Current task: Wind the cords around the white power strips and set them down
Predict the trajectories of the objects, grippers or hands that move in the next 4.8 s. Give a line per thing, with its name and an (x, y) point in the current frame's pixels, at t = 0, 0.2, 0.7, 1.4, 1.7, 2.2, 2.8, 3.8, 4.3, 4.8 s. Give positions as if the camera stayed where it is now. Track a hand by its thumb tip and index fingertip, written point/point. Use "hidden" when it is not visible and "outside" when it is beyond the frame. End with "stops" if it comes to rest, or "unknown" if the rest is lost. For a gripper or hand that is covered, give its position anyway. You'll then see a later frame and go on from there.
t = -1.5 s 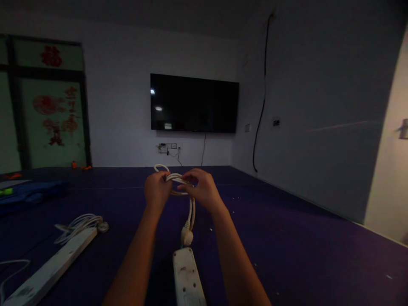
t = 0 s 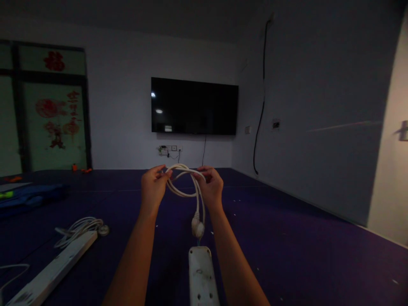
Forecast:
short white power strip with cord: (202, 275) (200, 273) (200, 272) (192, 274) (193, 274) (195, 275) (196, 275) stops
left hand: (172, 171)/(167, 165) (167, 169)/(163, 165) (171, 171)/(171, 170) (171, 167)/(170, 163) (174, 170)/(174, 166) (179, 171)/(181, 168) (170, 178)/(159, 180) (166, 171)/(161, 170) (176, 173)/(177, 177) (169, 178)/(164, 172)
right hand: (195, 173)/(200, 177) (199, 171)/(204, 177) (213, 172)/(213, 181) (190, 188)/(195, 184) (192, 178)/(189, 183) (190, 179)/(190, 180) (194, 181)/(196, 182) (191, 189)/(192, 190) (195, 177)/(195, 180) (217, 167)/(217, 171)

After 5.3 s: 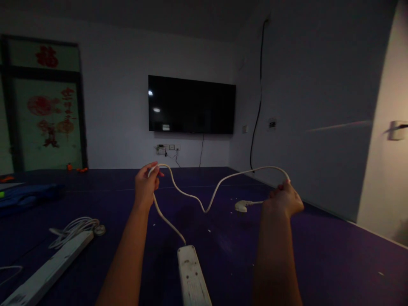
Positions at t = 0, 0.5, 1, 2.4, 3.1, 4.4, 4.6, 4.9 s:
short white power strip with cord: (192, 275) (192, 274) (193, 275) (175, 197) (151, 156) (197, 202) (187, 191) (178, 180)
left hand: (161, 167)/(159, 165) (188, 171)/(190, 166) (197, 174)/(201, 170) (177, 199)/(175, 195) (137, 153)/(159, 149) (200, 205)/(201, 204) (191, 191)/(191, 189) (181, 178)/(179, 177)
right hand: (286, 180)/(286, 186) (240, 164)/(240, 158) (203, 168)/(196, 162) (262, 158)/(251, 160) (212, 176)/(213, 187) (230, 160)/(226, 159) stops

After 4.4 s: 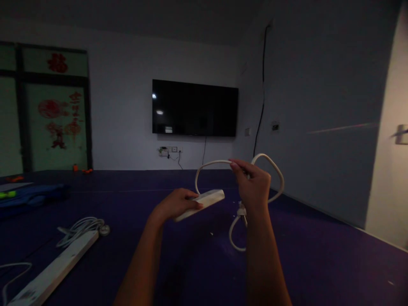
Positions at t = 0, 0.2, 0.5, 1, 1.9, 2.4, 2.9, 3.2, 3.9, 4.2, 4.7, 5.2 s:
short white power strip with cord: (200, 204) (191, 193) (182, 182) (176, 172) (183, 168) (196, 173) (192, 185) (188, 190) (170, 190) (167, 188) (161, 185) (163, 185)
left hand: (203, 208)/(204, 206) (194, 193)/(193, 191) (185, 180)/(183, 180) (173, 168)/(178, 172) (176, 166)/(193, 166) (188, 170)/(206, 170) (187, 172)/(194, 175) (187, 174)/(192, 177) (162, 169)/(176, 175) (159, 167)/(169, 172) (153, 162)/(164, 167) (154, 160)/(168, 163)
right hand: (232, 163)/(229, 162) (232, 163)/(229, 160) (230, 162)/(226, 161) (223, 164)/(221, 165) (205, 174)/(203, 183) (207, 181)/(202, 181) (200, 181)/(194, 182) (199, 180)/(193, 179) (194, 184)/(190, 182) (187, 185)/(184, 180) (223, 182)/(218, 187) (227, 198)/(224, 202)

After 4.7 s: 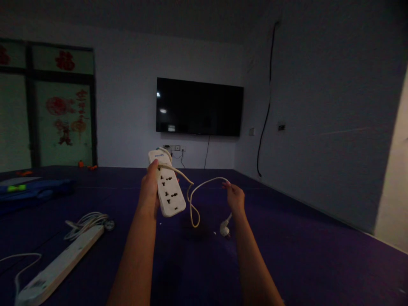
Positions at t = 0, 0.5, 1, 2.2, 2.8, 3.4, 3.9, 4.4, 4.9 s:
short white power strip with cord: (166, 183) (168, 183) (180, 186) (193, 189) (194, 187) (199, 177) (193, 182) stops
left hand: (159, 160)/(169, 165) (160, 158)/(174, 162) (173, 159)/(186, 166) (180, 160)/(198, 171) (183, 164)/(196, 173) unknown
right hand: (227, 181)/(222, 186) (231, 198)/(227, 202) (224, 176)/(220, 179) (207, 171)/(198, 175) (188, 183)/(189, 168) (196, 175)/(203, 165) (192, 176)/(194, 165) (191, 174)/(199, 160) (189, 176)/(201, 159)

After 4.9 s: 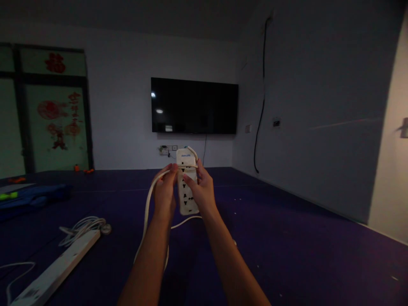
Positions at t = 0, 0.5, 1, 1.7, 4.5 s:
short white power strip with cord: (187, 181) (190, 186) (192, 184) (191, 186) (211, 177)
left hand: (177, 165)/(175, 165) (184, 168)/(175, 168) (191, 170)/(180, 164) (190, 172)/(182, 168) (234, 222)/(232, 212)
right hand: (183, 176)/(195, 158) (194, 168)/(195, 161) (198, 167)/(202, 158) (195, 169)/(196, 164) (222, 166)/(218, 171)

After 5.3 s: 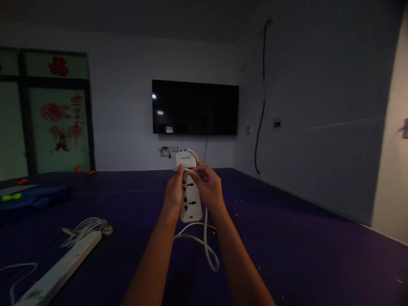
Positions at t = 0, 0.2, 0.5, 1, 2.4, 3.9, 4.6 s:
short white power strip with cord: (189, 187) (188, 186) (189, 186) (183, 181) (183, 182) (191, 184) (190, 184)
left hand: (182, 166)/(194, 173) (182, 166)/(193, 172) (185, 165)/(192, 168) (177, 164)/(180, 168) (178, 167)/(181, 169) (185, 169)/(180, 169) (194, 174)/(164, 155)
right hand: (191, 173)/(194, 172) (196, 172)/(202, 166) (200, 172)/(204, 162) (200, 172)/(206, 172) (183, 179)/(183, 172) (188, 178)/(190, 173) (188, 178)/(190, 172)

